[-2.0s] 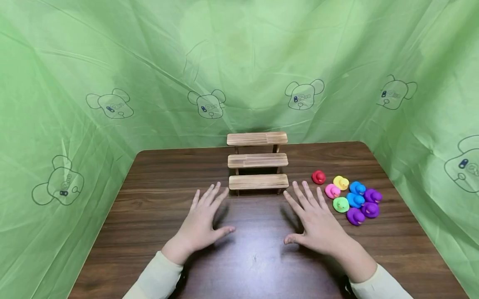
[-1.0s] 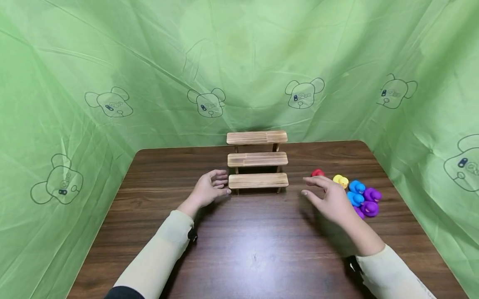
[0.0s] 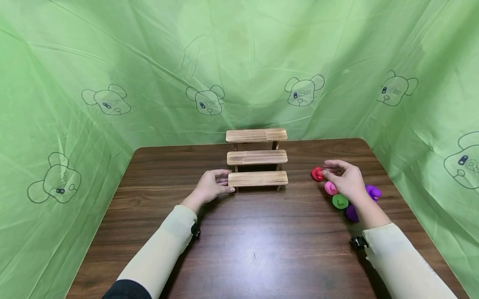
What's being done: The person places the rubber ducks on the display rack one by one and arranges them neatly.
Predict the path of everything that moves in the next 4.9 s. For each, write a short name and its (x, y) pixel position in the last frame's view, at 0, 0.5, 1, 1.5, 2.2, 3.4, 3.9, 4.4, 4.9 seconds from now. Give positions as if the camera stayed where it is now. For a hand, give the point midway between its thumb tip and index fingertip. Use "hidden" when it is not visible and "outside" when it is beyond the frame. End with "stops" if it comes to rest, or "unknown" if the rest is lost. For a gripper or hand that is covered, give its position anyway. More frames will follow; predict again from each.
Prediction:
red rubber duck: (317, 174) (317, 174) (318, 174) (318, 174) (316, 173) (293, 169) (272, 171) (255, 174) (245, 179)
right hand: (324, 168) (323, 170) (320, 174) (320, 176) (319, 174) (293, 170) (274, 174) (255, 176) (245, 181)

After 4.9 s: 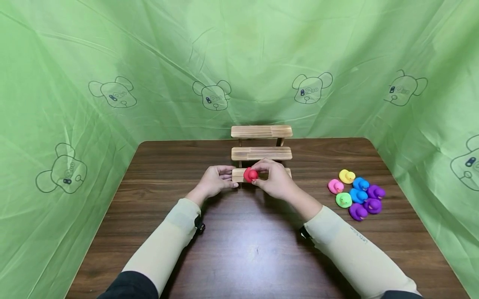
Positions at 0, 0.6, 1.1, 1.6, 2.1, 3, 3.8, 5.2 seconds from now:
right hand: (250, 178) (247, 176) (246, 177) (246, 175) (253, 174) (295, 170) (335, 176) (334, 184)

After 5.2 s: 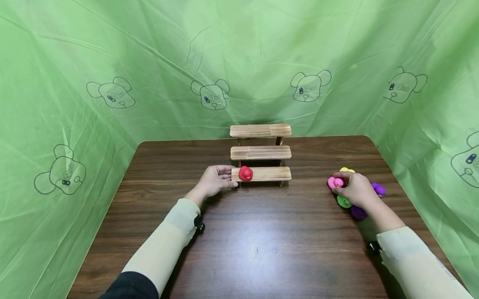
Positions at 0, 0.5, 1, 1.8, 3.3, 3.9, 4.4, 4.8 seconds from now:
pink rubber duck: (335, 183) (332, 177) (322, 172) (285, 171) (264, 172) stops
right hand: (334, 182) (333, 179) (321, 172) (284, 171) (264, 172) (263, 173) (264, 173) (278, 170)

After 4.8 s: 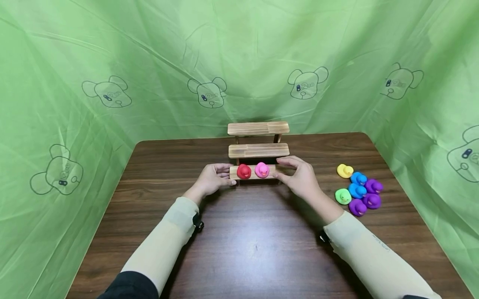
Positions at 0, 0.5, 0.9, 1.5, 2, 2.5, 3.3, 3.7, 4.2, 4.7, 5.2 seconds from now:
green rubber duck: (343, 196) (343, 196) (343, 196) (343, 196) (343, 196) (343, 195) (337, 188) (326, 180) (309, 175) (297, 171) (287, 169)
right hand: (276, 168) (305, 166) (327, 177) (334, 189) (339, 194) (342, 196) (335, 188) (324, 182) (307, 175) (295, 171) (286, 169)

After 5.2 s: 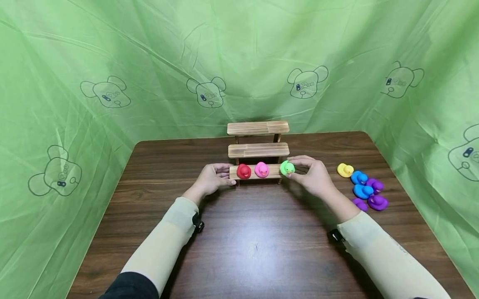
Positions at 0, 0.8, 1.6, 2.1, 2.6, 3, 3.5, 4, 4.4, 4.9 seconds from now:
right hand: (286, 169) (279, 170) (278, 172) (295, 169) (324, 161) (340, 160) (341, 164) (342, 168) stops

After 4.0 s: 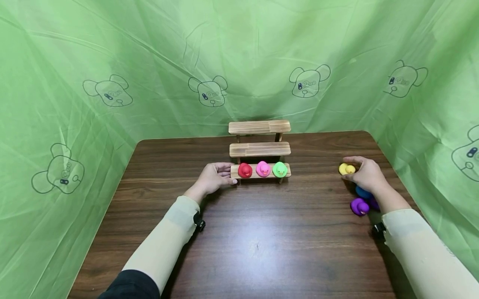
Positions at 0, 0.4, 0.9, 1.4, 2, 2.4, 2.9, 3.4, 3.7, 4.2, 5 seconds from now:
yellow rubber duck: (347, 169) (346, 169) (346, 170) (345, 165) (335, 159) (320, 154) (300, 149) (278, 147) (269, 147) (254, 147) (243, 148)
right hand: (344, 168) (345, 169) (345, 170) (343, 166) (335, 159) (320, 153) (299, 148) (277, 147) (267, 146) (252, 147) (242, 149)

